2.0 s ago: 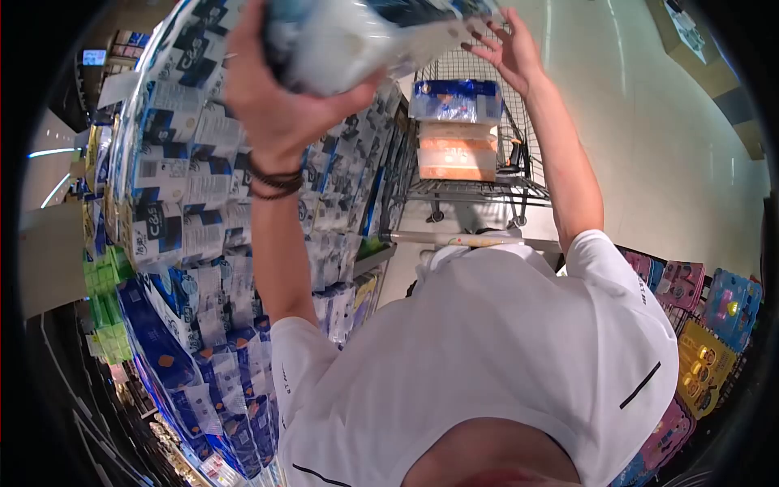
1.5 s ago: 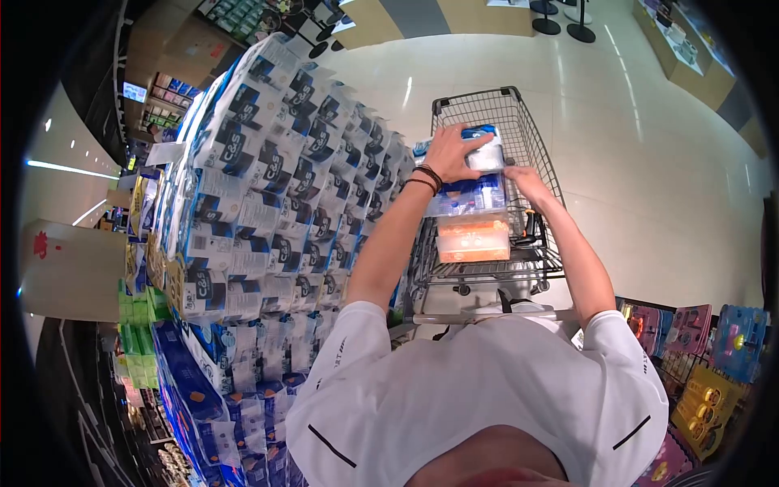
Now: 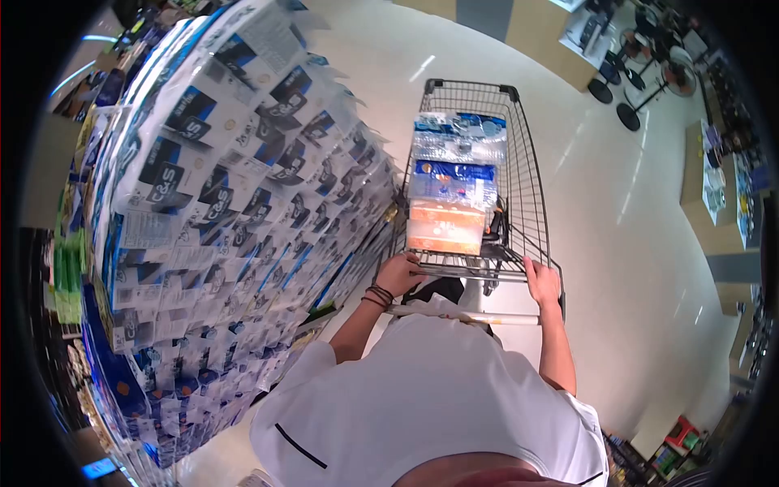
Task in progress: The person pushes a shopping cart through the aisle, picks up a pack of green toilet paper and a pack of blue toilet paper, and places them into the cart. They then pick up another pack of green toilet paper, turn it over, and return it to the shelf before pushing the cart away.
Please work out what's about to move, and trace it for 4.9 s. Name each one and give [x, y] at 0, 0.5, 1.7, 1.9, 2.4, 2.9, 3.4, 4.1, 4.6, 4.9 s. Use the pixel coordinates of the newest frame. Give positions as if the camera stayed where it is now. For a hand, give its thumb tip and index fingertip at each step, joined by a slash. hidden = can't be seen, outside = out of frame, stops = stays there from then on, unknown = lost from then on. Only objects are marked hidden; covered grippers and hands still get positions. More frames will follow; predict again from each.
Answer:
metal shopping cart: [477, 201] [476, 146] [439, 87] [423, 79] [392, 61] [363, 47] [339, 39] [318, 34] [298, 34] [286, 36]
white and blue C&S toilet paper pack: [459, 138] [458, 92] [394, 46] [381, 42] [347, 32] [319, 23] [297, 20] [275, 22] [254, 24] [241, 29]
left hand: [426, 280]/[421, 273] [444, 227]/[436, 209] [444, 146]/[437, 139] [433, 135]/[427, 128] [399, 106]/[393, 103] [379, 70]/[366, 77] [346, 44]/[338, 59] [322, 37]/[316, 50] [294, 38]/[290, 51] [281, 40]/[275, 51]
right hand: [527, 258]/[531, 270] [539, 195]/[544, 209] [500, 84]/[512, 95] [486, 71]/[499, 82] [445, 45]/[458, 55] [411, 30]/[416, 33] [381, 21]/[388, 20] [348, 12]/[353, 12] [319, 13]/[326, 12] [306, 16]/[311, 15]

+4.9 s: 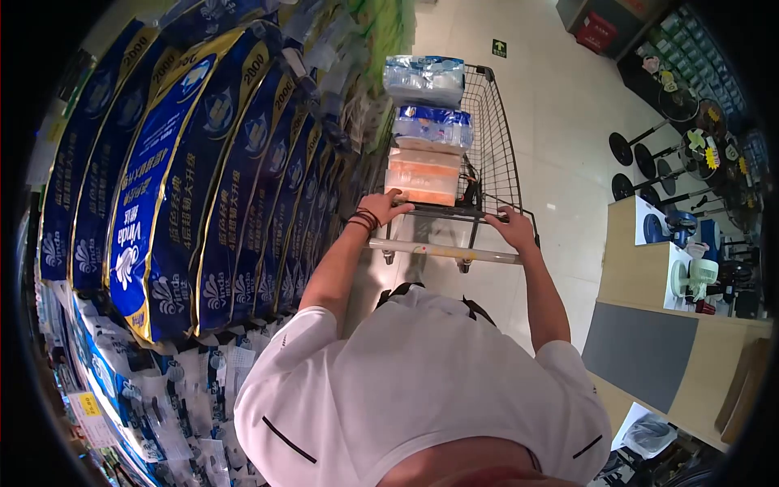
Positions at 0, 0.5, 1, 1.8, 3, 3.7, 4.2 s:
metal shopping cart: [456, 162] [449, 133] [462, 96] [483, 57] [466, 5] outside outside
white and blue C&S toilet paper pack: [424, 80] [410, 69] [419, 34] [442, 14] outside outside outside
left hand: [411, 209]/[397, 195] [410, 174]/[395, 171] [430, 129]/[413, 133] [450, 83]/[434, 84] [451, 16]/[439, 22] outside outside
right hand: [487, 219]/[501, 211] [485, 186]/[497, 181] [498, 135]/[511, 133] [509, 89]/[519, 92] [496, 26]/[506, 28] outside/[493, 3] [481, 0]/[486, 3]

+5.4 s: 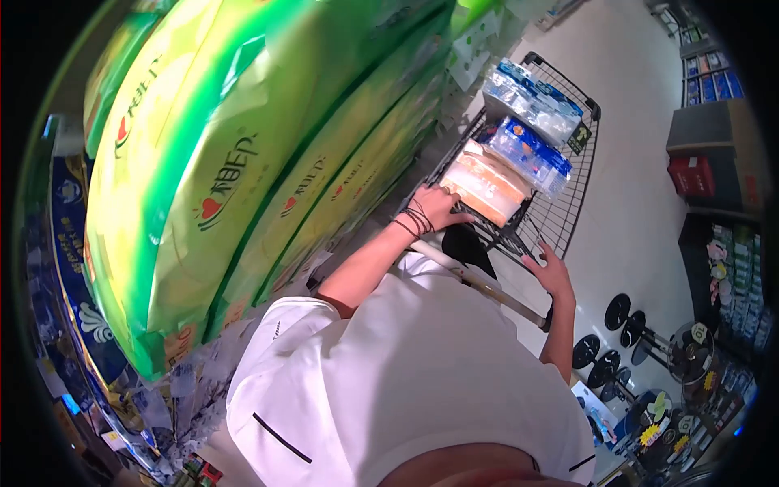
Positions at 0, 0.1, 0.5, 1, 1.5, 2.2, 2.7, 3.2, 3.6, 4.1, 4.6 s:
metal shopping cart: [517, 183] [511, 185] [511, 214] stops
white and blue C&S toilet paper pack: [532, 102] [533, 100] [507, 92] stops
green toilet paper pack: [207, 164] [207, 164] [207, 164] [193, 156] [261, 299] [79, 235] [87, 218] [116, 149] [136, 135] [132, 142] [89, 366]
left hand: [467, 220]/[454, 201] [462, 215]/[457, 198] [188, 402]/[165, 406] [199, 354]/[147, 361] [261, 422]/[189, 457] [125, 430]/[75, 378] [132, 418]/[87, 373] [66, 291]/[55, 307] [85, 264]/[70, 283] [90, 258]/[76, 278] [120, 412]/[89, 359]
right hand: [527, 258]/[542, 245] [531, 222]/[541, 203] [516, 8]/outside outside [673, 71]/[611, 6] unknown

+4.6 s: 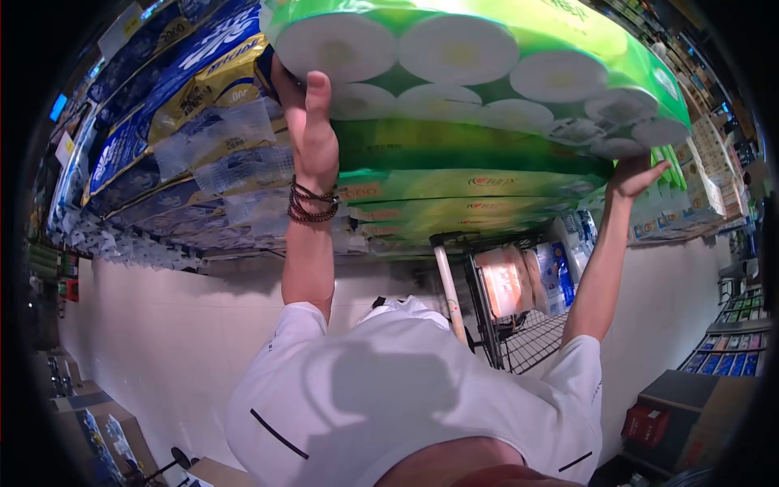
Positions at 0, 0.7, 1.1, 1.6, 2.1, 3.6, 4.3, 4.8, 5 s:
green toilet paper pack: [487, 67] [412, 131] [451, 79] [465, 88] [485, 85] stops
dark blue and gold Vinda toilet paper pack: [207, 73] [207, 73] [207, 73] [207, 73] [209, 78] [227, 446] [281, 439] [303, 399] [332, 392]
left hand: [316, 72]/[297, 37] [321, 231]/[281, 126] [360, 109]/[306, 69] [223, 160]/[210, 127] [216, 138]/[207, 153] outside [189, 423]/[195, 417] [217, 392]/[223, 380] [228, 379]/[239, 368]
right hand: [671, 167]/[641, 125] [686, 244]/[668, 204] [640, 139]/[627, 126] [630, 148]/[617, 137] [619, 186]/[606, 173] [343, 289]/[322, 274] [401, 420]/[395, 369] [424, 449]/[428, 402] [456, 432]/[457, 394]

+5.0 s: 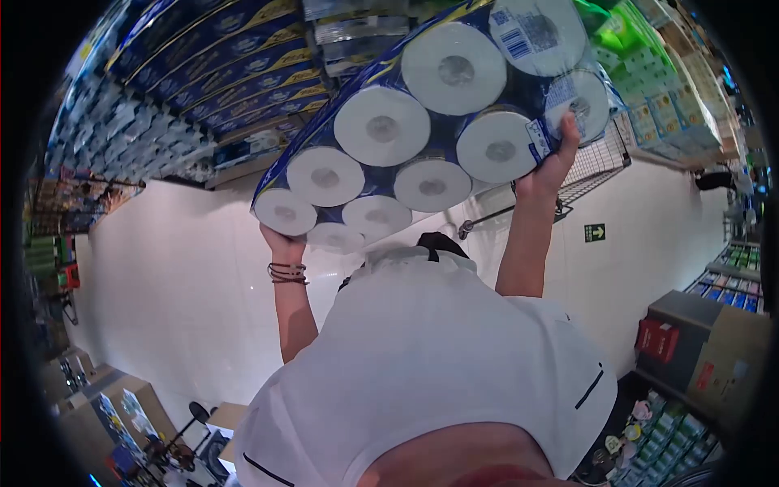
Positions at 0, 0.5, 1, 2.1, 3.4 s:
dark blue and gold Vinda toilet paper pack: [426, 128] [529, 102] [512, 93] outside [628, 97]
left hand: [262, 206]/[276, 192] [312, 44]/[320, 45] outside unknown
right hand: [573, 119]/[556, 101] [634, 180]/[611, 158] [600, 182]/[580, 161] [666, 115]/[663, 106] [613, 139]/[613, 144]

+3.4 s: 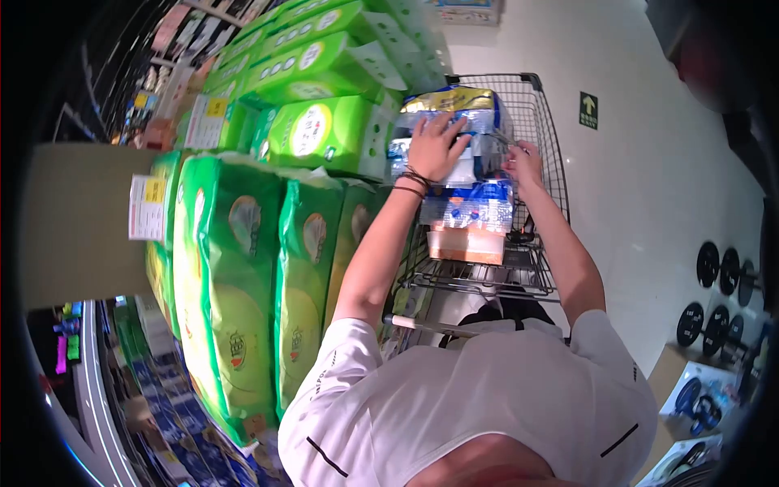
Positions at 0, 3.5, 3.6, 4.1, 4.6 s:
green toilet paper pack: [225, 286] hidden [637, 214] [539, 198] [534, 177]

